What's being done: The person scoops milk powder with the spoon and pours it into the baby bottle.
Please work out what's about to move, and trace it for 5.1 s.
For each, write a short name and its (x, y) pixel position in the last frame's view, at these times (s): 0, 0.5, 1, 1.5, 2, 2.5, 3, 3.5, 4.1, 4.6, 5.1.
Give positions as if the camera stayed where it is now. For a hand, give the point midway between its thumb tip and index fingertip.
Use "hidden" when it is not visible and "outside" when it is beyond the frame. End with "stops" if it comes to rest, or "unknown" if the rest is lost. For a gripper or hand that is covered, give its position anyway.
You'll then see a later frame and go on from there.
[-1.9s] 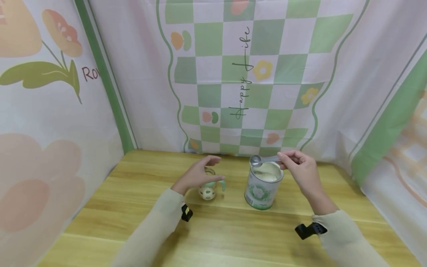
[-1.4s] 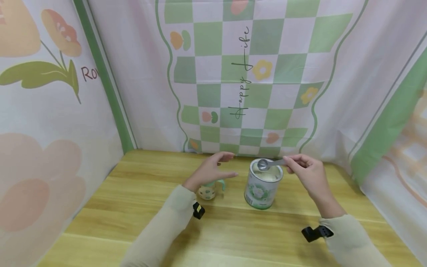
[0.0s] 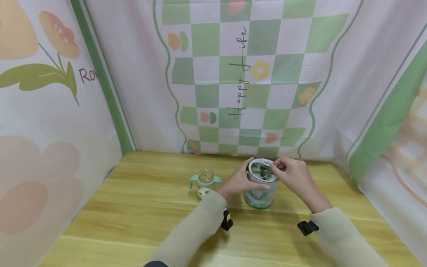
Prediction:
metal measuring spoon: (268, 171) (264, 172) (260, 172) (258, 171) (262, 172) (267, 170) (270, 170) (271, 168) (271, 166) (269, 163) (264, 160)
left hand: (270, 170) (271, 170) (276, 173) (275, 172) (273, 172) (273, 172) (273, 172) (271, 171) (270, 169) (265, 167) (258, 166)
right hand: (281, 166) (276, 168) (270, 170) (265, 172) (272, 167) (284, 164) (291, 165) (291, 164) (292, 162) (290, 159) (284, 156)

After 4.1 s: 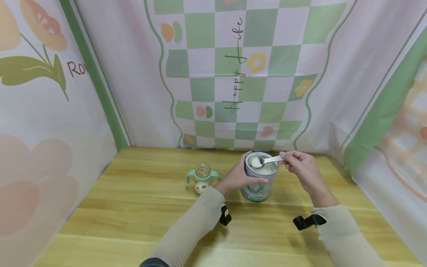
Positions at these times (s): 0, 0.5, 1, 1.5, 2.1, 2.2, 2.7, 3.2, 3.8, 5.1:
metal measuring spoon: (268, 160) (266, 157) (261, 154) (252, 154) (240, 154) (238, 155) (227, 156) (219, 157) (211, 161) (210, 169)
left hand: (267, 163) (262, 161) (255, 161) (239, 161) (218, 168) (218, 170) stops
right hand: (289, 156) (287, 153) (281, 150) (272, 148) (260, 149) (258, 149) (246, 150) (237, 151) (227, 156) (223, 170)

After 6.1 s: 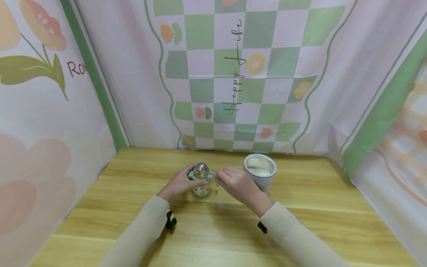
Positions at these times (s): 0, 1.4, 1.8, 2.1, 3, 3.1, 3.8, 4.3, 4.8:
metal measuring spoon: (208, 172) (213, 162) (218, 161) (223, 161) (251, 156) (255, 156) (268, 159) (269, 165) (269, 167)
left hand: (214, 173) (214, 173) (214, 173) (214, 173) (219, 168) (220, 167) (239, 161) (254, 166) (260, 165)
right hand: (224, 178) (231, 162) (236, 158) (243, 156) (272, 151) (275, 151) (288, 154) (287, 160) (282, 163)

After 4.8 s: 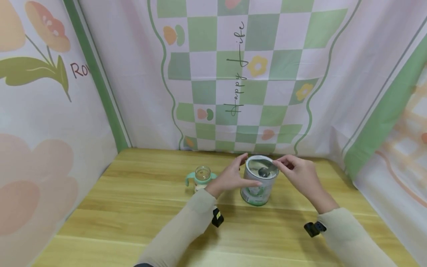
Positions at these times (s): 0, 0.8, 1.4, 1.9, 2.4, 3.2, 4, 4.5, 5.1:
left hand: (262, 167) (272, 168) stops
right hand: (284, 165) (279, 166) (276, 169) (274, 171) (276, 168) (282, 163) (285, 163) (293, 163) (295, 162)

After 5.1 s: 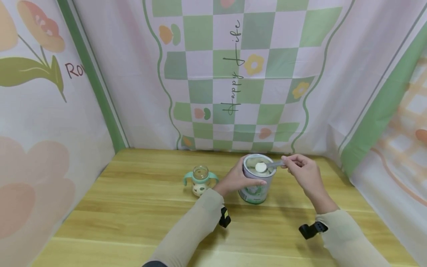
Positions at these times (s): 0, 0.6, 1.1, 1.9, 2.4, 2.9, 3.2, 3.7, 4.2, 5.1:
metal measuring spoon: (270, 165) (269, 162) (267, 159) (262, 156) (250, 155) (238, 156) (232, 156) (220, 158) (213, 161) (207, 169)
left hand: (268, 168) (267, 167) (265, 164) (256, 162) (244, 158) (230, 160) (221, 165) (214, 173) stops
right hand: (292, 160) (290, 157) (289, 155) (282, 150) (271, 149) (258, 149) (251, 149) (239, 151) (230, 155) (220, 169)

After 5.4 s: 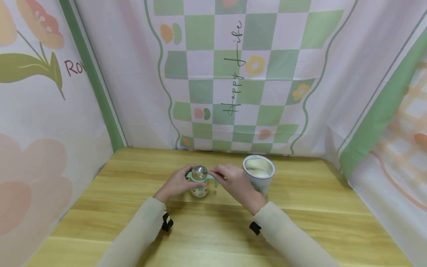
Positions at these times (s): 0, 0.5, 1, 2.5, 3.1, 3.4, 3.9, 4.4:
metal measuring spoon: (207, 171) (207, 173) (206, 172) (218, 162) (236, 157) (246, 155) (261, 153) (265, 163)
left hand: (212, 175) (212, 174) (212, 175) (212, 175) (214, 172) (221, 165) (234, 164) (250, 173)
right hand: (220, 174) (223, 180) (223, 180) (239, 159) (257, 153) (268, 150) (281, 148) (283, 157)

